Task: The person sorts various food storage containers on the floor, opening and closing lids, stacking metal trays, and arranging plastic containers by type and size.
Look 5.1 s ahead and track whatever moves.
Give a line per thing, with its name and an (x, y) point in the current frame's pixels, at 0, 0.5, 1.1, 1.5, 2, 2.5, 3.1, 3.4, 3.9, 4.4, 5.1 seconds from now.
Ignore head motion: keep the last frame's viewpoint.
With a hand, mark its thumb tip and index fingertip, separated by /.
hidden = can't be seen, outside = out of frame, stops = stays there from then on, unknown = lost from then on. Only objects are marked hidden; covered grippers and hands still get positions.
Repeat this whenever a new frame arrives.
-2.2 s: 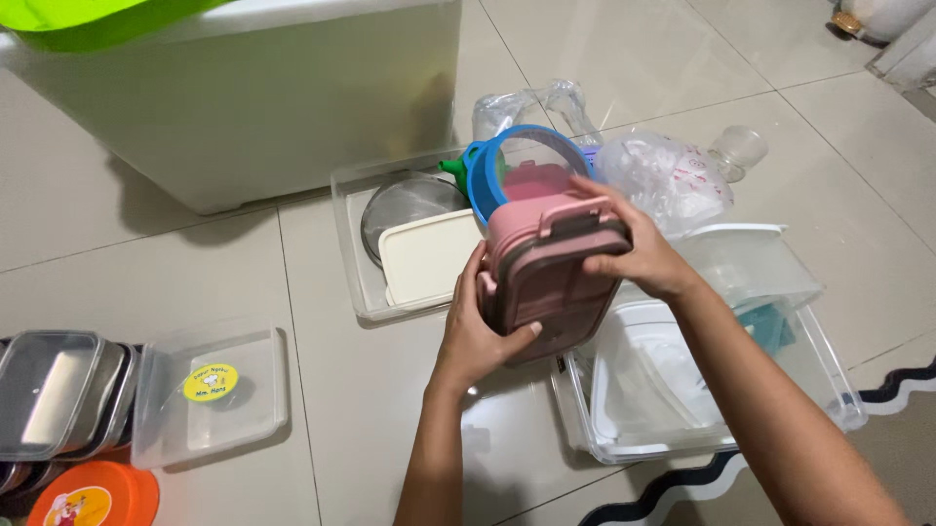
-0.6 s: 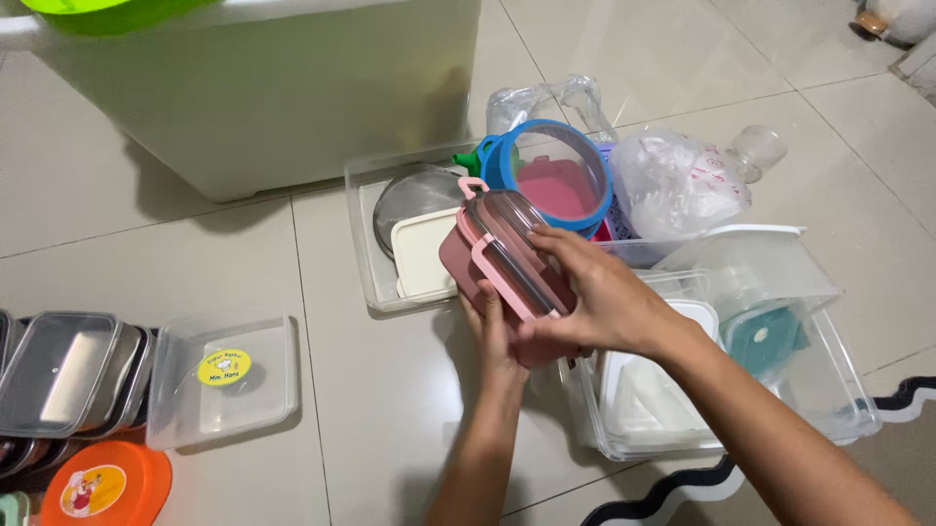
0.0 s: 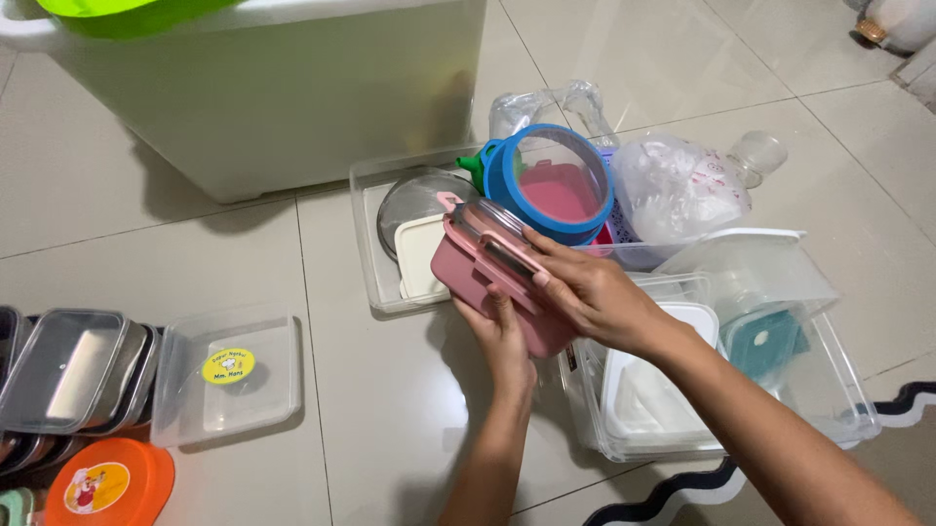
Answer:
pink lunch box base: (500, 286) (518, 260) (518, 255) (522, 254) (504, 257) (498, 248) (256, 327) (205, 351) (199, 361) (189, 363) (201, 365)
smoky clear lid with pink clips: (509, 247) (527, 241) (524, 238) (526, 242) (505, 251) (499, 245) (254, 322) (202, 345) (197, 357) (187, 358) (199, 360)
pink divided inner tray: (506, 260) (525, 246) (522, 243) (526, 245) (505, 253) (499, 247) (255, 324) (203, 346) (197, 358) (188, 360) (199, 362)
left hand: (491, 287)/(455, 273) (490, 287)/(475, 265) (482, 287)/(471, 264) (472, 293)/(488, 268) (453, 285)/(463, 278) (448, 304)/(475, 279) (183, 362)/(185, 352) (182, 396)/(150, 387) (198, 371)/(162, 371) (323, 317)/(305, 311) (163, 399)/(163, 396)
right hand: (536, 282)/(516, 253) (517, 316)/(502, 260) (512, 308)/(505, 263) (499, 307)/(492, 272) (626, 229)/(596, 237) (614, 204)/(568, 196) (305, 325)/(336, 311) (255, 366)/(291, 345) (316, 382)/(333, 384) (414, 309)/(418, 317) (282, 336)/(286, 349)

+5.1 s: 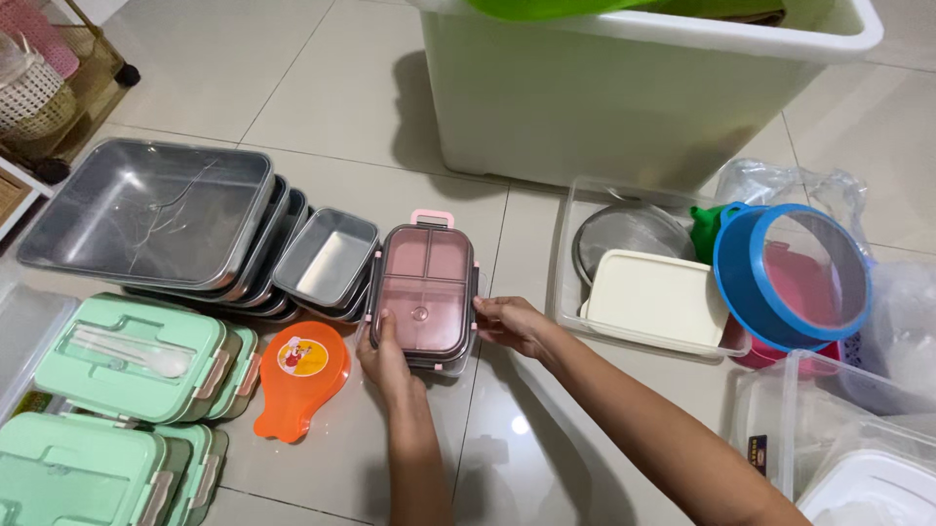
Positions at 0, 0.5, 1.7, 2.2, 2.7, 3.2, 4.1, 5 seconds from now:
pink lunch box base: (426, 297) (427, 295) (521, 283) (547, 293) (580, 305) (601, 321) (566, 297) (567, 280)
smoky clear lid with pink clips: (426, 292) (427, 290) (524, 280) (553, 291) (592, 304) (645, 326) (710, 378) (702, 290)
pink divided inner tray: (426, 294) (427, 292) (523, 282) (548, 292) (581, 303) (610, 317) (568, 282) (578, 282)
left hand: (385, 309)/(380, 307) (385, 312)/(386, 308) (485, 317)/(462, 289) (497, 324)/(486, 296) (511, 315)/(531, 311) (550, 315)/(549, 308) (519, 294)/(536, 290) (515, 301)/(512, 283)
right hand: (476, 301)/(472, 312) (476, 292)/(476, 303) (599, 253)/(579, 264) (639, 244)/(623, 276) (622, 265)/(633, 288) (685, 280)/(671, 283) (765, 394)/(720, 358) (658, 319)/(655, 301)

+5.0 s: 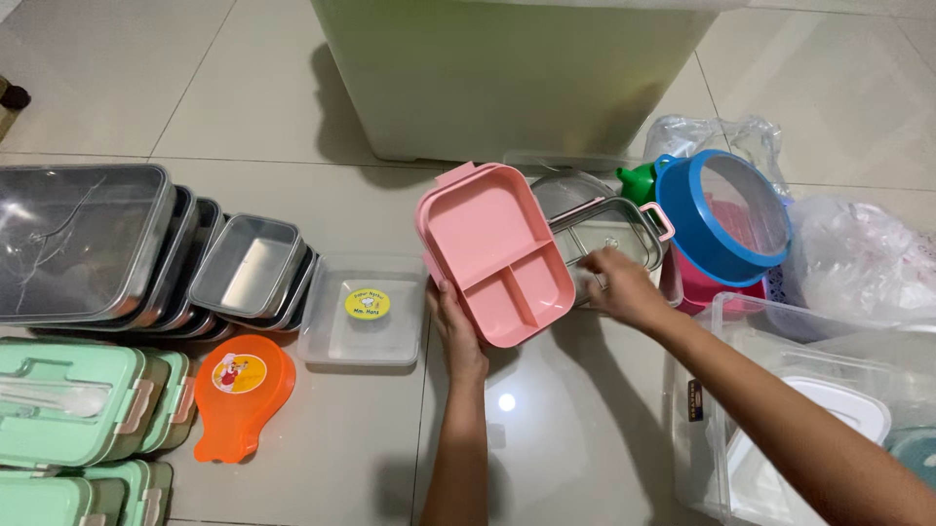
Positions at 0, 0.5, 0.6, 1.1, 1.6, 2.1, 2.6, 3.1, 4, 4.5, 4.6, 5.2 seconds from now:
pink lunch box base: (487, 256) (510, 265) (512, 265) (516, 263) (516, 263) (567, 308) (609, 332) (614, 341) (583, 298) (555, 297) (552, 297) (546, 295)
smoky clear lid with pink clips: (603, 245) (627, 250) stops
pink divided inner tray: (497, 256) (526, 267) (527, 268) (658, 230) (686, 207) (660, 311) (620, 322) (622, 331) (587, 300) (532, 294) (526, 298) (523, 292)
left hand: (442, 284)/(441, 267) (470, 286)/(458, 262) (469, 287)/(459, 264) (463, 287)/(463, 267) (464, 283)/(468, 269) (518, 285)/(528, 281) (544, 286)/(561, 284) (557, 293)/(571, 294) (544, 319)/(528, 280) (498, 323)/(519, 296) (496, 326)/(522, 289) (470, 318)/(511, 286)
right hand: (587, 281)/(582, 265) (571, 271)/(577, 260) (576, 271)/(581, 259) (630, 251)/(616, 238) (663, 217)/(649, 209) (629, 261)/(614, 257) (579, 291)/(565, 285) (588, 292)/(569, 289) (606, 306)/(635, 277) (566, 383)/(605, 264) (546, 402)/(610, 270) (558, 368)/(599, 263)

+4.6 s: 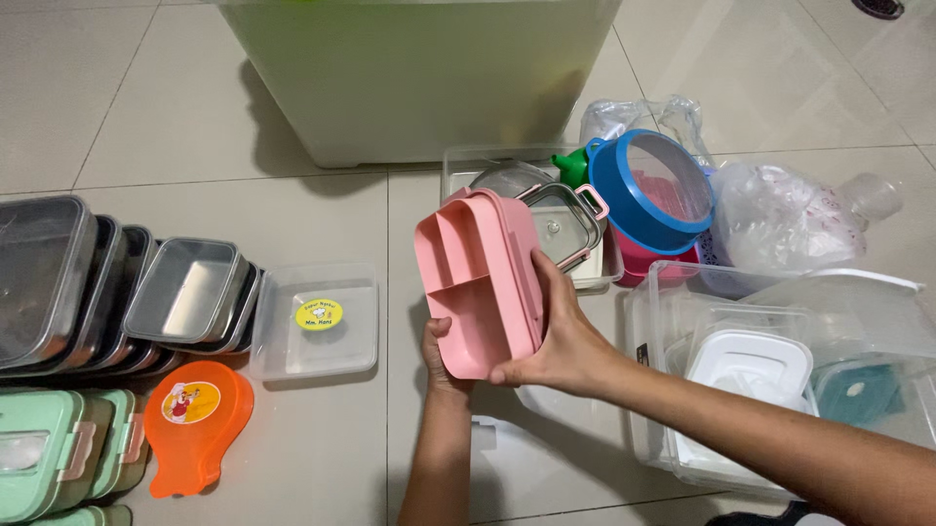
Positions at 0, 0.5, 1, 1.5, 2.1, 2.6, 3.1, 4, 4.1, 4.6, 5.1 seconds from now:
pink lunch box base: (494, 283) (489, 282) (444, 276) (427, 274) (479, 270) (507, 270) (519, 273) (542, 282) stops
smoky clear lid with pink clips: (550, 229) (550, 229) (541, 232) (515, 205) (502, 252) (509, 267) (522, 269) (539, 280) stops
pink divided inner tray: (469, 288) (467, 282) (449, 269) (428, 267) (483, 263) (511, 267) (525, 270) (549, 281) stops
left hand: (445, 319)/(469, 280) (420, 314)/(459, 278) (433, 301)/(400, 272) (398, 303)/(387, 278) (435, 290)/(416, 284) (441, 287)/(453, 272) (463, 287)/(445, 266) (511, 283)/(481, 264) (515, 286)/(485, 275) (545, 283)/(484, 267) (539, 288)/(478, 257)
right hand: (496, 384)/(543, 249) (505, 351)/(534, 245) (563, 287)/(548, 252) (569, 198)/(558, 191) (553, 207)/(549, 211) (556, 225)/(545, 225) (569, 230)/(554, 230) (587, 245)/(572, 236) (588, 242)/(573, 234) (587, 239)/(567, 247) (589, 229)/(571, 226)

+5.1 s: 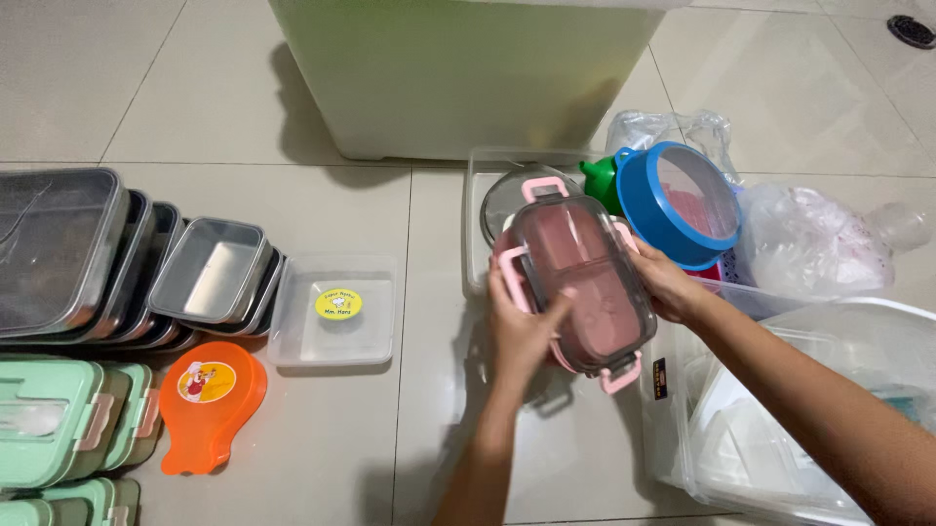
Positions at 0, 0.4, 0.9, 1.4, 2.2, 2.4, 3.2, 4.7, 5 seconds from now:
pink lunch box base: (572, 288) (552, 286) (542, 287) (532, 301) (549, 330) (551, 336) (452, 263) (319, 297) (319, 297)
smoky clear lid with pink clips: (581, 283) (554, 281) (544, 281) (534, 298) (551, 328) (552, 335) (452, 258) (318, 292) (318, 292)
pink divided inner tray: (578, 285) (554, 282) (544, 283) (534, 300) (551, 330) (552, 336) (452, 260) (318, 293) (318, 293)
left hand: (569, 296)/(507, 259) (494, 291)/(483, 281) (483, 296)/(504, 290) (475, 310)/(497, 298) (512, 321)/(511, 284) (512, 326)/(509, 291) (426, 282)/(435, 265) (567, 250)/(548, 230) (587, 282)/(569, 268)
right hand: (620, 241)/(600, 236) (592, 233)/(596, 238) (579, 235)/(575, 228) (572, 285)/(564, 255) (570, 266)/(561, 232) (569, 262)/(559, 245) (554, 246)/(516, 250) (678, 206)/(660, 216) (694, 209)/(664, 226)

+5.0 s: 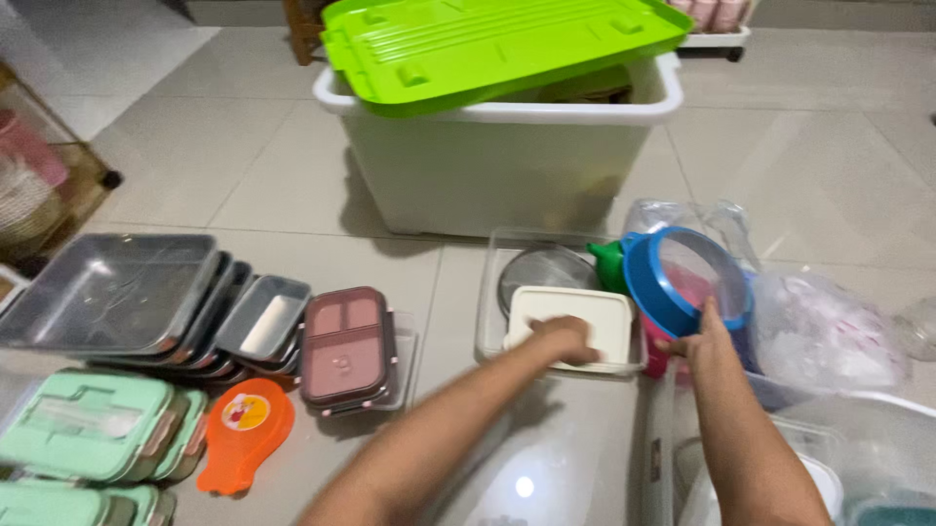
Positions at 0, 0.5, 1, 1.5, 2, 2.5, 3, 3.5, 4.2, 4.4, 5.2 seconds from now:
round blue sieve: (686, 283) (696, 264) (538, 256) (522, 248) (575, 298) (613, 300) (613, 300) (613, 300) (613, 300) hidden hidden
cream rectangular lid: (570, 324) (570, 324) (578, 335) (609, 316) (675, 269) (567, 285) (566, 306) (526, 284) (490, 268) (500, 289) (567, 284)
magenta rectangular container: (679, 324) (679, 324) (679, 324) (679, 324) (679, 324) (679, 324) (691, 331) (700, 319) (603, 252) (572, 273) (538, 283)
left hand: (597, 361)/(583, 346) (538, 339)/(520, 316) (448, 256)/(457, 271) (421, 258)/(438, 266) (516, 281)/(483, 284) (522, 265)/(525, 267) (526, 277)/(546, 289) (530, 293)/(553, 307) (505, 256)/(535, 259) (505, 249)/(528, 248) (515, 241)/(519, 255)
right hand: (715, 299)/(689, 313) (722, 298)/(709, 302) (585, 326)/(606, 291) (659, 303)/(660, 292) (728, 320)/(730, 314) (688, 316)/(699, 326) (691, 386)/(702, 388) (715, 365)/(719, 363) (613, 344)/(607, 333) (585, 367)/(573, 357) (598, 330)/(611, 321)

